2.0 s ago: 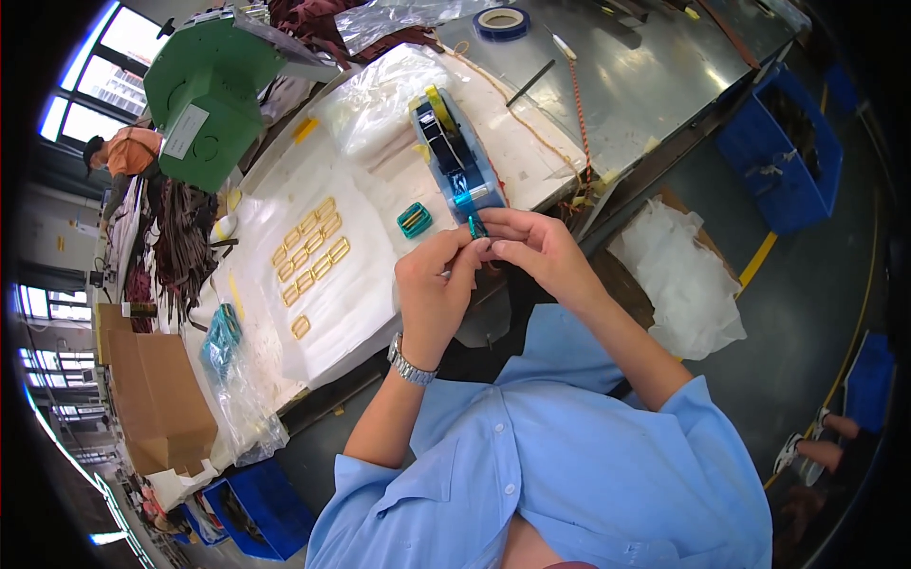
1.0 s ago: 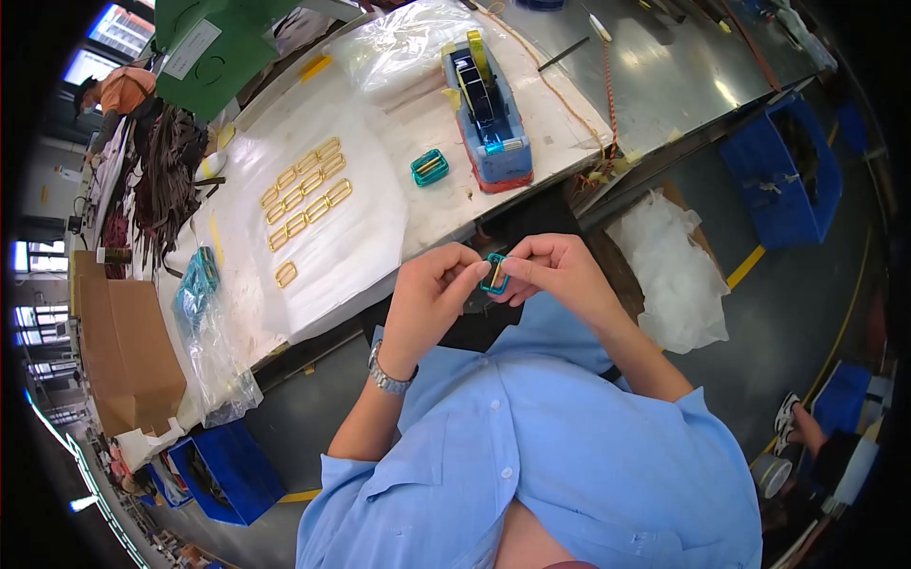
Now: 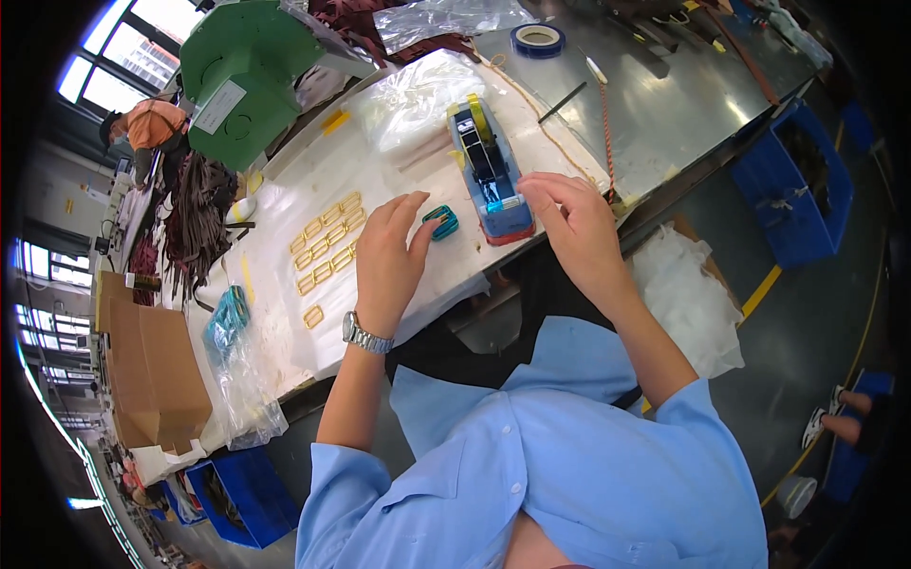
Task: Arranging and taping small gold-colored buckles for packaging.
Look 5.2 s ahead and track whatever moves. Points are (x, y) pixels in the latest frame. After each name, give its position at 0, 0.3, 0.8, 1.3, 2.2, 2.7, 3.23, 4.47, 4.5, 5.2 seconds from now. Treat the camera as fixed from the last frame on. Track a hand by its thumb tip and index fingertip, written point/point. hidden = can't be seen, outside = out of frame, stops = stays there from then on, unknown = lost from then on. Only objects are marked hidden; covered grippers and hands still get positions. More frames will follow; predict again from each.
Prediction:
gold buckle: (313, 316) (313, 316) (313, 316) (313, 316) (518, 318) (519, 314) (519, 312) (519, 280) (519, 279) (510, 263)
strip of blue tape: hidden hidden (531, 256) (539, 269) (515, 264) (512, 266) (511, 262) (510, 246) (510, 245) (505, 237)
left hand: (431, 220)/(425, 197) (476, 175)/(482, 163) (483, 153)/(476, 122) (305, 297)/(302, 295) (516, 322)/(519, 320) (514, 312)/(520, 309) (511, 305)/(519, 303) (512, 292)/(514, 303) (513, 297)/(515, 307) (509, 261)/(511, 273)
right hand: (535, 188)/(527, 181) (494, 195)/(495, 201) (544, 311)/(545, 315) (548, 313)/(543, 318) (533, 325)/(526, 322) (532, 328)/(519, 321) (534, 310)/(521, 319) (520, 302)/(516, 266) (521, 300)/(517, 266) (529, 283)/(511, 272)

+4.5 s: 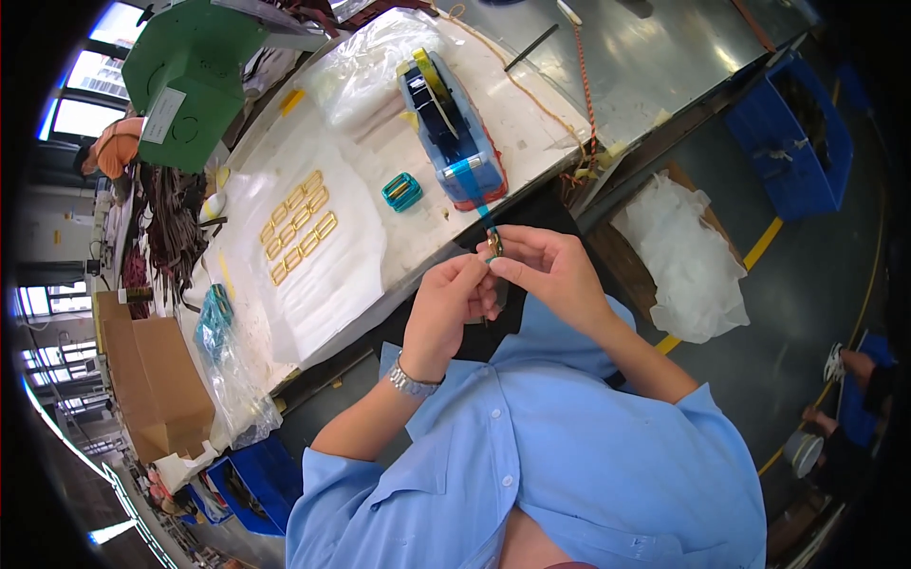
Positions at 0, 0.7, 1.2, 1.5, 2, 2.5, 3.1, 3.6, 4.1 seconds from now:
gold buckle: (494, 245) (481, 229) (472, 215) (472, 208) (470, 203) (493, 261) (448, 255) (404, 187) (401, 189)
strip of blue tape: (481, 208) (473, 200) (466, 185) (465, 182) (465, 179) hidden hidden hidden hidden
left hand: (489, 265)/(492, 275) (479, 227)/(483, 239) (462, 203)/(459, 225) (461, 228)/(455, 214) (459, 229)/(457, 196) (486, 277)/(483, 244) (441, 274)/(434, 245) (406, 203)/(391, 181) (404, 192)/(389, 167)
right hand: (497, 268)/(491, 230) (503, 249)/(485, 237) (475, 248)/(463, 197) (471, 231)/(464, 200) (464, 221)/(459, 197) (503, 283)/(495, 253) (477, 297)/(463, 233) (527, 207)/(519, 178) (465, 161)/(479, 155)

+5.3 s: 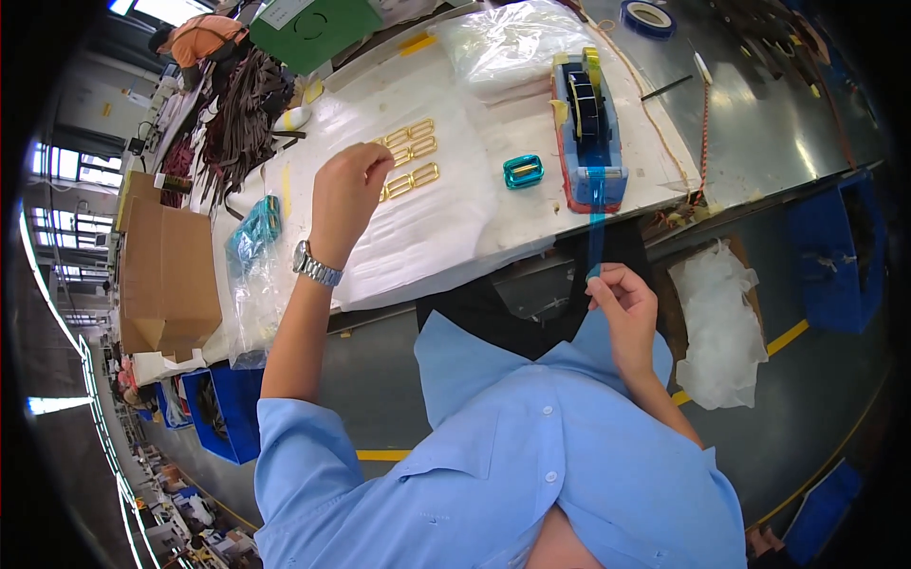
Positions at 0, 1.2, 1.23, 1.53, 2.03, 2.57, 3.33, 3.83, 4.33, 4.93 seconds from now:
gold buckle: (426, 174) (572, 276) (572, 275) (575, 273) (577, 271) (580, 260) (582, 240) (580, 216) (573, 195) (588, 262)
strip of blue tape: (596, 235) (584, 225) (584, 225) (584, 223) (584, 220) (585, 217) (588, 206) (586, 188) (582, 175) hidden
left hand: (393, 160)/(391, 156) (566, 281)/(573, 275) (567, 280)/(573, 273) (572, 271)/(579, 269) (570, 260)/(580, 257) (577, 255)/(579, 269) (574, 260)/(580, 249) (586, 205)/(576, 225) (573, 183)/(564, 208) (577, 286)/(595, 255)
right hand: (594, 282)/(593, 282) (585, 297)/(581, 280) (585, 297)/(581, 279) (600, 285)/(579, 278) (597, 283)/(571, 282) (586, 291)/(578, 291) (582, 255)/(574, 233) (588, 244)/(579, 215) (577, 217)/(579, 189) (599, 267)/(590, 256)

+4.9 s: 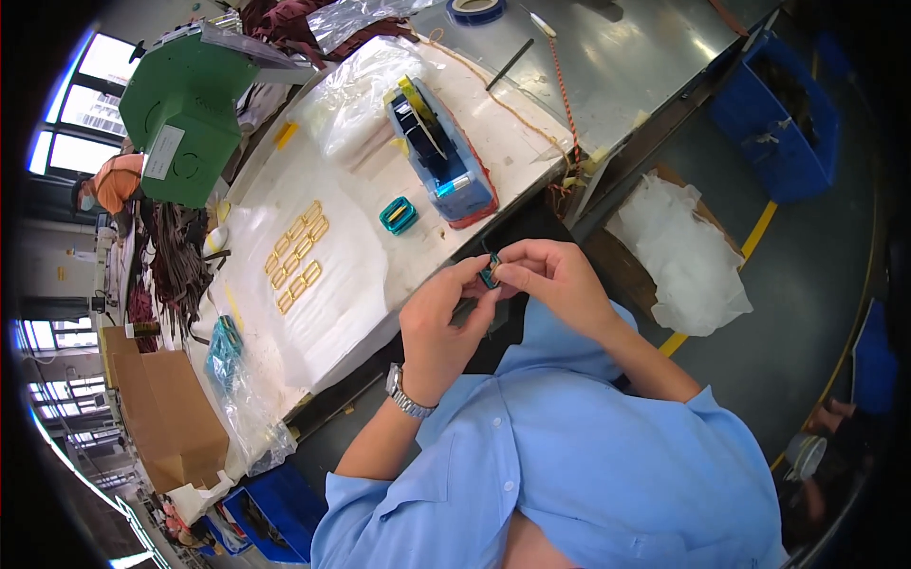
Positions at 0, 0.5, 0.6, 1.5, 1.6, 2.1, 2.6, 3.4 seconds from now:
gold buckle: (490, 272) (470, 286) (433, 250) (397, 213) (397, 212) (394, 222) (397, 208) hidden
left hand: (487, 299)/(486, 266) (460, 305)/(457, 270) (432, 274)/(424, 240) (402, 232)/(384, 203) (402, 230)/(384, 202) (401, 238)/(386, 215) (401, 226)/(387, 204) (439, 343)/(410, 310)
right hand: (501, 272)/(493, 264) (476, 269)/(471, 276) (475, 255)/(467, 255) (497, 201)/(490, 184) (496, 200)/(489, 184) (482, 229)/(471, 212) (441, 312)/(434, 314) (404, 294)/(403, 315)

